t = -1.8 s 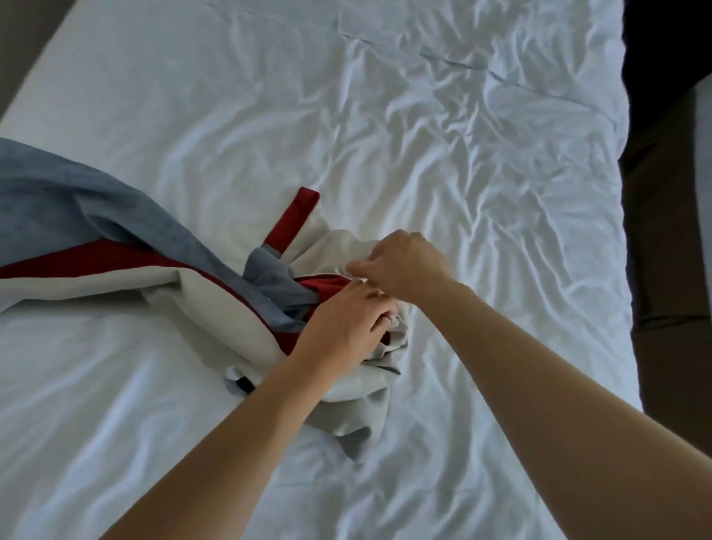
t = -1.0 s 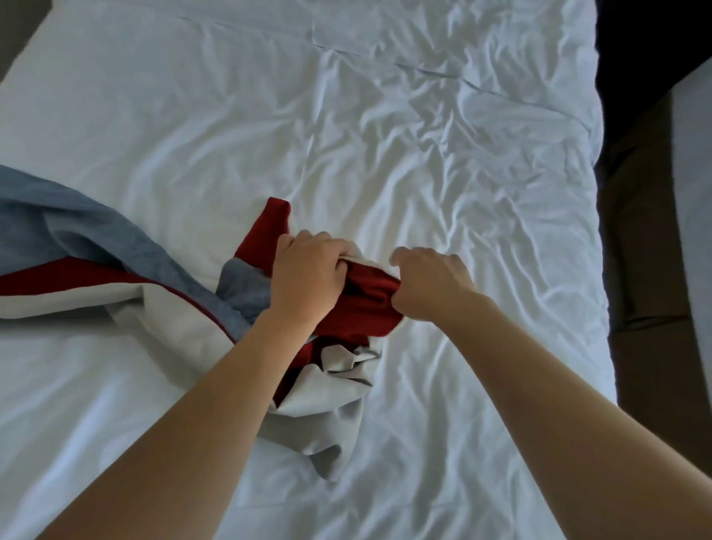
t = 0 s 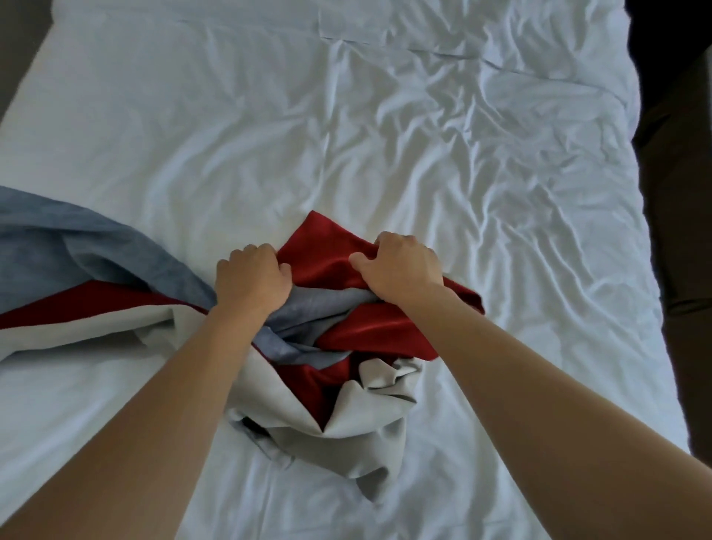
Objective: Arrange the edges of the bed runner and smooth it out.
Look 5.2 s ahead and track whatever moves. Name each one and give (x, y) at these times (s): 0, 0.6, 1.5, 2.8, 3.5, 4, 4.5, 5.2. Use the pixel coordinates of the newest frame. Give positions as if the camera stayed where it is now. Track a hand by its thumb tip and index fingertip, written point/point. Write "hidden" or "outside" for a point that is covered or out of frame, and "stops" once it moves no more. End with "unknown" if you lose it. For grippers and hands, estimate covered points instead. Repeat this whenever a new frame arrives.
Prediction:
blue-grey and red bed runner: (195, 306) (244, 327) (424, 336) (515, 325) (573, 324) (552, 324) (567, 328) (549, 311)
left hand: (278, 258)/(269, 261) (382, 231)/(385, 237) (469, 292)/(474, 296) (685, 299)/(678, 308) outside (654, 324)/(656, 321) (700, 306)/(694, 285) (655, 269)/(632, 275)
right hand: (359, 250)/(379, 256) (482, 269)/(480, 264) (562, 290)/(556, 295) (699, 375)/(698, 383) outside (710, 385)/(703, 358) outside (692, 339)/(686, 337)

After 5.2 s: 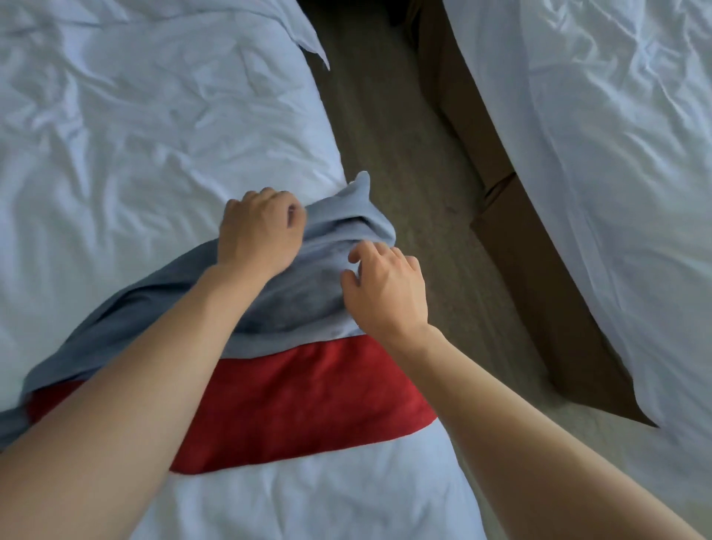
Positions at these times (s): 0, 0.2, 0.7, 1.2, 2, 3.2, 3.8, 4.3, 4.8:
blue-grey and red bed runner: (145, 317) (137, 365) (54, 427) (55, 393) (16, 391) (7, 384) outside outside outside
left hand: (294, 205)/(290, 219) (162, 246)/(146, 284) (95, 352)/(93, 365) (10, 316)/(18, 329) outside outside outside outside outside
right hand: (355, 267)/(357, 264) (270, 259)/(267, 252) (99, 315)/(119, 314) (110, 331)/(117, 327) (114, 262)/(123, 249) (45, 254)/(61, 254) outside outside outside

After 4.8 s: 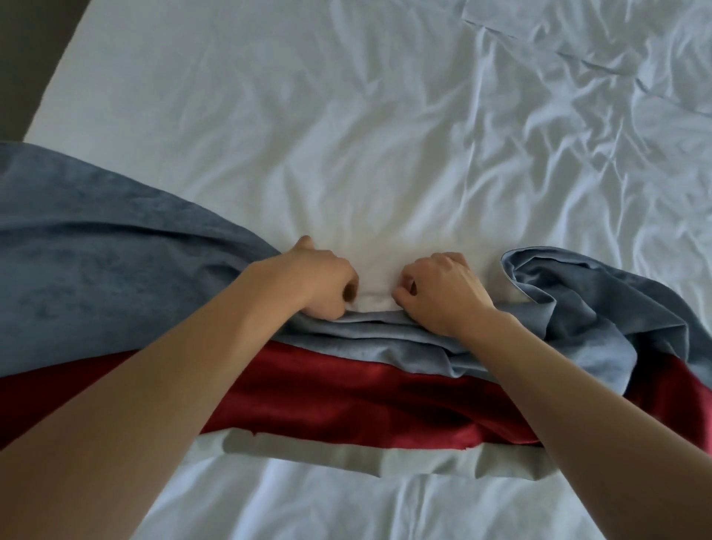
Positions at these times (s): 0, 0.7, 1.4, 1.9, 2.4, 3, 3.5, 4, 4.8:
blue-grey and red bed runner: (373, 351) (376, 329) (387, 312) (333, 313) (288, 303) (385, 322) (376, 331) (446, 357) (505, 339)
left hand: (344, 299)/(352, 301) (338, 218)/(337, 226) (321, 181)/(321, 190) (178, 205)/(203, 199) (75, 160)/(82, 170) (170, 294)/(161, 294) (343, 447)/(346, 420) (315, 489)/(320, 445) (604, 416)/(614, 404)
right hand: (400, 282)/(409, 295) (417, 234)/(420, 243) (455, 206)/(465, 225) (277, 189)/(280, 180) (210, 196)/(215, 187) (291, 286)/(285, 277) (418, 460)/(424, 429) (503, 468)/(501, 432) (687, 451)/(684, 435)

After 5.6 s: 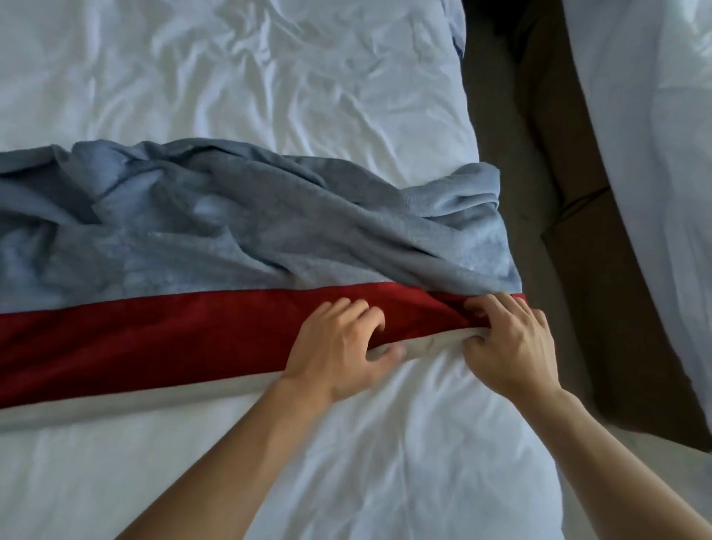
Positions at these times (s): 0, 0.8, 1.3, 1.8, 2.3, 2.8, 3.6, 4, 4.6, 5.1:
blue-grey and red bed runner: (189, 256) (308, 257) (324, 251) (331, 251) (331, 253) (257, 249) (107, 269) (115, 267) (106, 264) (52, 252)
left hand: (400, 344)/(375, 335) (381, 111)/(378, 118) (406, 146)/(384, 150) (406, 110)/(400, 114) (398, 98)/(390, 101) (286, 115)/(284, 123) (70, 132)/(80, 153) (20, 138)/(30, 157) outside outside
right hand: (479, 339)/(469, 312) (458, 150)/(454, 147) (442, 157)/(427, 146) (458, 131)/(446, 129) (447, 110)/(444, 111) (364, 114)/(355, 109) (164, 133)/(164, 142) (156, 112)/(157, 119) (150, 104)/(146, 106) (57, 110)/(61, 118)

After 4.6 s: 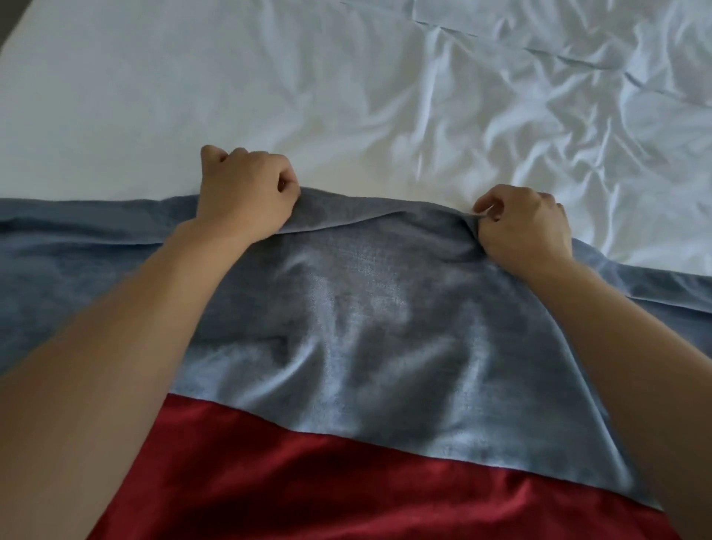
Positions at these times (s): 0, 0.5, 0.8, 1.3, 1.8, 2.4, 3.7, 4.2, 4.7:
blue-grey and red bed runner: (373, 373) (332, 352) (268, 337) (242, 316) (193, 379) (241, 456) outside outside outside
left hand: (287, 174)/(289, 188) (177, 157)/(173, 189) (58, 183)/(69, 201) (33, 135)/(53, 124) outside outside outside outside outside
right hand: (494, 214)/(476, 209) (394, 196)/(382, 198) (245, 158)/(263, 188) (221, 155)/(232, 146) (148, 435)/(156, 428) outside outside outside outside

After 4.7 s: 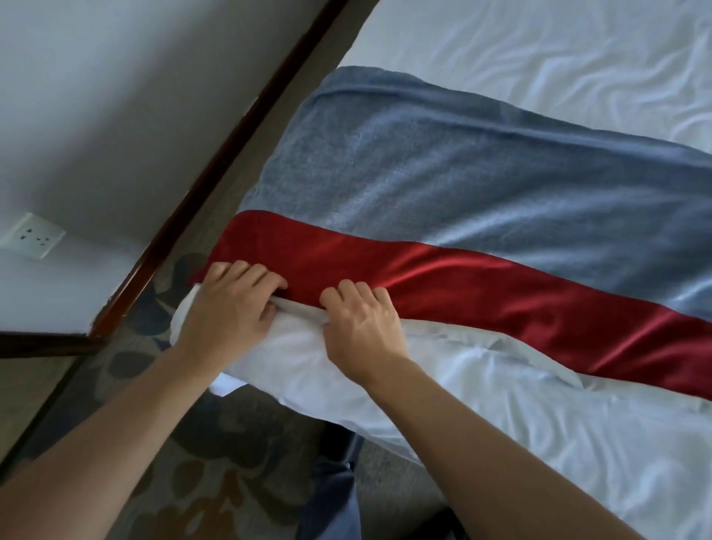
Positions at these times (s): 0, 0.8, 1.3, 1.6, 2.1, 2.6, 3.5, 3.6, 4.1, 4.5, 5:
blue-grey and red bed runner: (534, 234) (618, 263) outside (663, 303) (707, 307) outside outside outside outside outside (687, 325)
left hand: (272, 303)/(277, 289) (573, 369)/(576, 373) (573, 432)/(588, 431) outside outside outside outside outside outside outside outside
right hand: (341, 321)/(335, 314) (691, 415)/(676, 402) outside/(703, 484) outside outside outside outside outside outside outside outside

